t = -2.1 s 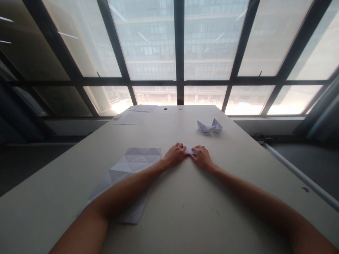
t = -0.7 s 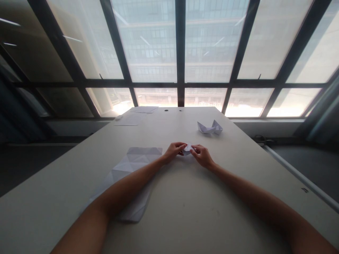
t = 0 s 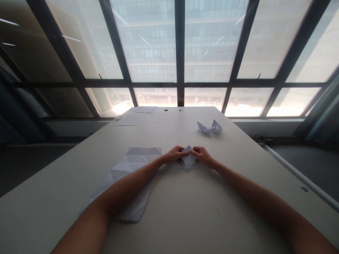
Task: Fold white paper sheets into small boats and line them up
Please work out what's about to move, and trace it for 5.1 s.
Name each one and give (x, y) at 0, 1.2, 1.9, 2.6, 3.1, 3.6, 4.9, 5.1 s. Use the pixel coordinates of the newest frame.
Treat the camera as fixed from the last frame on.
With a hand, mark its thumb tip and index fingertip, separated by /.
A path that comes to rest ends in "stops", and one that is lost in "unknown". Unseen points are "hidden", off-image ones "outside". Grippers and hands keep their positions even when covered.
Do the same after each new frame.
white folded paper boat: (189, 156) (186, 150) (186, 145) (186, 147) (186, 152) (185, 146) (190, 149) (188, 150)
left hand: (190, 153)/(187, 157) (182, 140)/(184, 145) (181, 141)/(180, 138) (189, 151)/(190, 149) (181, 139)/(183, 141) (180, 139)/(180, 139) (189, 146)/(189, 141) (190, 149)/(189, 149)
right hand: (189, 152)/(192, 156) (196, 145)/(198, 152) (198, 143)/(199, 145) (188, 151)/(193, 157) (187, 156)/(192, 159) (187, 155)/(189, 159) (193, 150)/(195, 155) (193, 150)/(193, 152)

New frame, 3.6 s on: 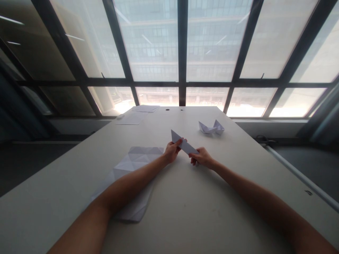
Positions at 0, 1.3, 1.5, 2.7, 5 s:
white folded paper boat: (186, 146) (191, 149) (190, 151) (193, 149) (232, 125)
left hand: (181, 138)/(182, 139) (190, 146)/(190, 141) (192, 149)/(191, 150) unknown
right hand: (189, 155)/(191, 159) (194, 150)/(197, 155) (194, 150)/(195, 152) (196, 150)/(194, 146) (235, 123)/(237, 122)

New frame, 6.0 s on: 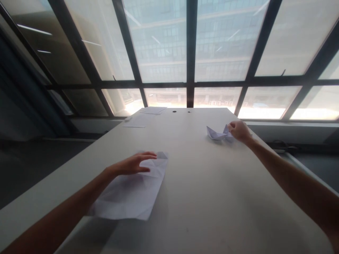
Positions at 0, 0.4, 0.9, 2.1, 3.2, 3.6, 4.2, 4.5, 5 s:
creased white paper sheet: (135, 183) (170, 177) (188, 174) (195, 165) (197, 166) (196, 168) (198, 173) (197, 165) (196, 165)
left hand: (151, 170)/(158, 159) (172, 178)/(175, 162) (183, 177)/(187, 159) (197, 166)/(201, 156) (196, 170)/(200, 159) (197, 171)/(200, 159) (198, 177)/(205, 166) (197, 166)/(196, 156) (191, 174)/(195, 157)

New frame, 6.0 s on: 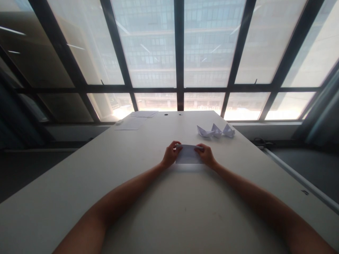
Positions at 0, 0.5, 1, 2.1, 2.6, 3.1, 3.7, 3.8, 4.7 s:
left hand: (181, 147)/(181, 145) (188, 160)/(191, 153) stops
right hand: (195, 149)/(194, 149) (195, 154)/(195, 145) (189, 159)/(189, 151) (190, 159)/(191, 151) (199, 154)/(198, 148) (202, 149)/(202, 148) (203, 149)/(204, 145) (203, 148)/(202, 144) (188, 167)/(185, 155)

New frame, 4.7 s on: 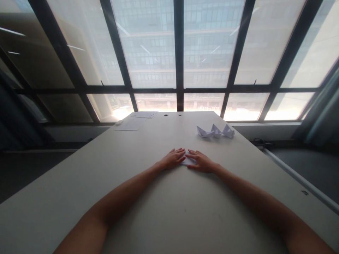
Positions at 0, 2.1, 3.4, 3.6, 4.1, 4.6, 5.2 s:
left hand: (186, 158)/(188, 151) (183, 157)/(186, 151) (183, 154)/(182, 149) (178, 151)/(177, 147) (177, 150)/(175, 145) (190, 162)/(194, 156) (192, 171)/(194, 156)
right hand: (188, 167)/(185, 155) (195, 156)/(193, 158) (190, 160)/(187, 153) (191, 159)/(189, 152) (192, 159)/(190, 152) stops

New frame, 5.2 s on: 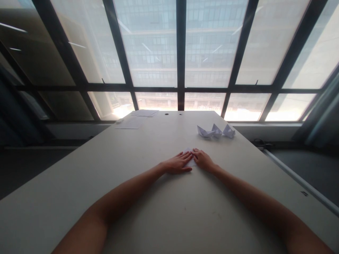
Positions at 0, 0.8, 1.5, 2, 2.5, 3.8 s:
left hand: (192, 170)/(194, 155) (185, 157)/(189, 151) (192, 169)/(192, 153) (190, 163)/(192, 160) (186, 157)/(187, 158) (178, 152)/(184, 146)
right hand: (193, 156)/(190, 151) (192, 161)/(184, 157) (192, 159)/(186, 154) (190, 159)/(189, 154) (192, 160)/(189, 157) (201, 153)/(197, 148)

